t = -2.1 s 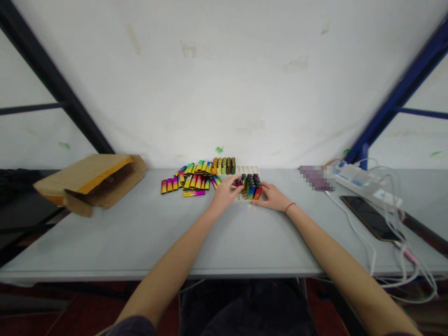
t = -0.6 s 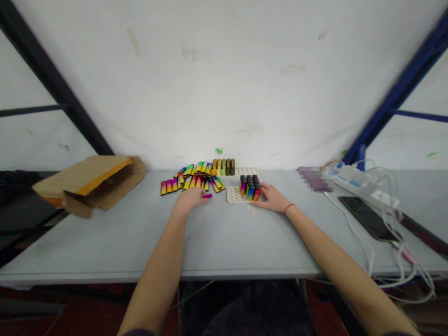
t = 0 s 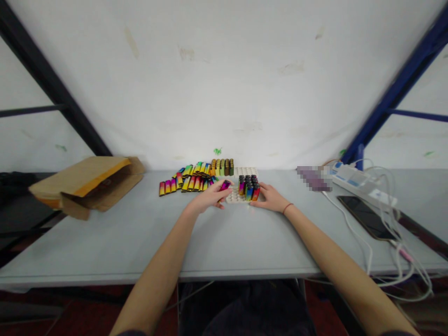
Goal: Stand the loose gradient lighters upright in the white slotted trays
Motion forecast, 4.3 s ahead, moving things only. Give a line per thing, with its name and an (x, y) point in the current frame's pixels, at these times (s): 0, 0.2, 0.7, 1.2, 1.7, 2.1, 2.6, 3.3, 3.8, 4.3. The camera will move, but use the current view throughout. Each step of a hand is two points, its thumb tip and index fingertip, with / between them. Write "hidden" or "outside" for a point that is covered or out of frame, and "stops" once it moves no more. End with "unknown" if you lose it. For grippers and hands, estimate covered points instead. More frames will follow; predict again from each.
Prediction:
magenta-yellow gradient lighter: (223, 188) (225, 190) (226, 190) (223, 191) (224, 189) (220, 185) (215, 183) (229, 185) (238, 189) (242, 191)
left hand: (236, 191)/(232, 188) (234, 180)/(233, 184) (230, 178)/(234, 186) (229, 179)/(228, 186) (228, 179)/(228, 183) (222, 173)/(222, 178) (214, 171)/(214, 175) (236, 185)/(237, 181) (244, 193)/(240, 186) (234, 184)/(239, 181)

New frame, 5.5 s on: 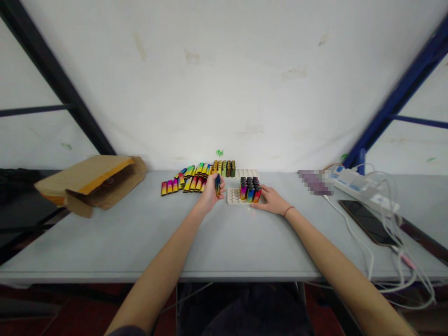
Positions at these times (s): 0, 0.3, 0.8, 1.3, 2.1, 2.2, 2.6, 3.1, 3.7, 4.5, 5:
blue-yellow gradient lighter: (218, 185) (221, 188) (222, 188) (224, 188) (240, 192) (242, 194) stops
pink-yellow gradient lighter: (210, 186) (210, 186) (210, 186) (210, 186) (210, 186) (210, 186) (210, 186) (211, 190) (212, 192) (221, 188) (221, 186)
left hand: (219, 171)/(221, 180) (224, 180)/(226, 181) (226, 178)/(226, 181) (228, 177)/(225, 178) (241, 191)/(243, 186) (242, 192)/(242, 188) (241, 192)/(243, 190) (224, 181)/(227, 180) (212, 196)/(212, 193) (223, 173)/(227, 182) (221, 175)/(223, 181)

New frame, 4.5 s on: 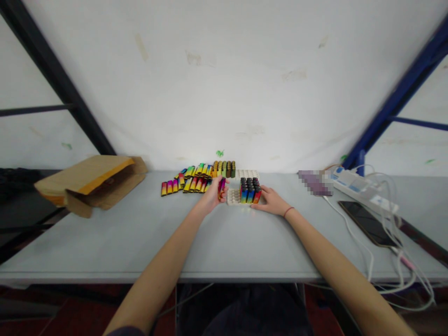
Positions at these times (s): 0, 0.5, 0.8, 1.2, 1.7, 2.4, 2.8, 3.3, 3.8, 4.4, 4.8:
pink-yellow gradient lighter: (221, 189) (221, 186) (218, 184) (218, 184) (220, 186) (233, 183) (235, 185) stops
left hand: (223, 173)/(227, 182) (222, 175)/(223, 182) (217, 174)/(218, 178) (219, 172)/(219, 179) (221, 172)/(221, 176) (232, 183)/(235, 177) (234, 184)/(237, 180) (222, 184)/(224, 182) (219, 188)/(221, 186) (219, 174)/(222, 183) (216, 175)/(218, 181)

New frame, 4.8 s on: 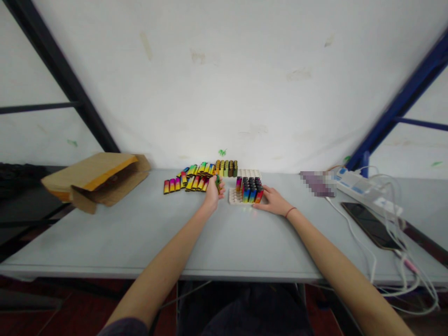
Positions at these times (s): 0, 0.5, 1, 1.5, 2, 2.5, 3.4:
green-yellow gradient lighter: (218, 185) (217, 183) (229, 184) (237, 187) stops
red-yellow gradient lighter: (184, 180) (184, 180) (184, 180) (184, 180) (184, 180) (184, 178) (178, 187)
magenta-yellow gradient lighter: (178, 184) (178, 184) (178, 184) (178, 184) (178, 184) (174, 186) (168, 189)
pink-yellow gradient lighter: (172, 185) (172, 185) (172, 185) (172, 185) (172, 185) (169, 187) (162, 191)
red-yellow gradient lighter: (167, 187) (167, 187) (167, 187) (167, 187) (167, 187) (163, 189) (157, 192)
left hand: (219, 174)/(220, 180) (216, 174)/(218, 180) (233, 181)/(234, 180) (238, 186)/(239, 181) (222, 178)/(220, 182) (185, 176)/(186, 172) (180, 188)/(179, 182)

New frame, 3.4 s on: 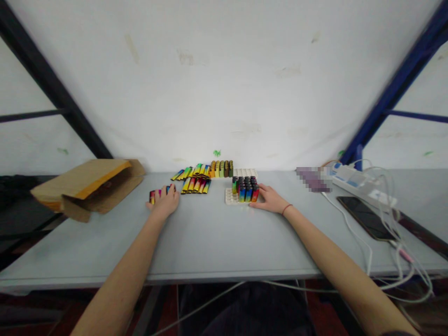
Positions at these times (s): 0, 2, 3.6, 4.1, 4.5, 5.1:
red-yellow gradient lighter: (174, 190) (221, 182) (215, 189) (230, 190) (233, 190) (235, 190)
blue-yellow gradient lighter: (168, 191) (198, 202) stops
magenta-yellow gradient lighter: (163, 193) (190, 201) stops
pink-yellow gradient lighter: (158, 195) (185, 202) stops
red-yellow gradient lighter: (152, 197) (179, 202) stops
left hand: (176, 191)/(174, 185) (221, 172)/(224, 179) (212, 179)/(218, 189) (231, 186)/(234, 183) (231, 188)/(234, 182) (219, 187)/(222, 180)

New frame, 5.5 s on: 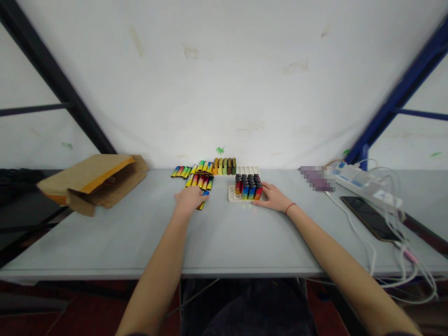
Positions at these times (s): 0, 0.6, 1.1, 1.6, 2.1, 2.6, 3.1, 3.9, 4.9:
blue-yellow gradient lighter: (203, 199) (222, 186) (219, 186) (219, 187) (218, 186) (217, 185) (218, 185) (218, 186) (234, 190)
left hand: (208, 197)/(202, 201) (229, 183)/(222, 185) (226, 181)/(220, 180) (218, 174)/(222, 177) (215, 171)/(220, 181) (216, 175)/(219, 181) (217, 176)/(219, 180) (220, 174)/(219, 179) (237, 190)/(238, 184)

